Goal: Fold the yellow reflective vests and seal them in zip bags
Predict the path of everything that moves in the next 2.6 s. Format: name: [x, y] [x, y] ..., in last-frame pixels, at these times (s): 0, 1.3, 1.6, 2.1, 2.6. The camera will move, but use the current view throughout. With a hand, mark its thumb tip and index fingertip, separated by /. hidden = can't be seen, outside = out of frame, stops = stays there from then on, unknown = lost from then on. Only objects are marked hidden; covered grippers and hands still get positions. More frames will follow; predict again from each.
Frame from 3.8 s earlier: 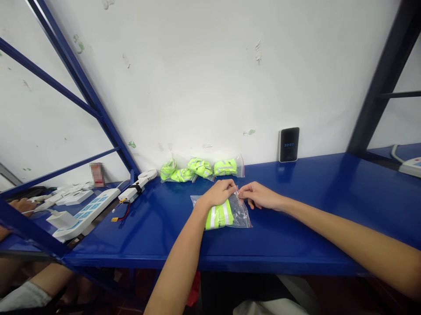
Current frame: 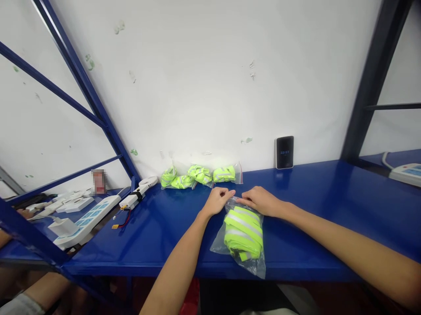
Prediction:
zip bag with folded yellow reflective vest: [243, 234] [224, 204] stops
left hand: [235, 190]/[224, 199] [229, 187]/[228, 191] [227, 185]/[224, 191] [234, 193]/[230, 196] [233, 196]/[238, 194]
right hand: [236, 200]/[251, 205] [235, 192]/[238, 200] stops

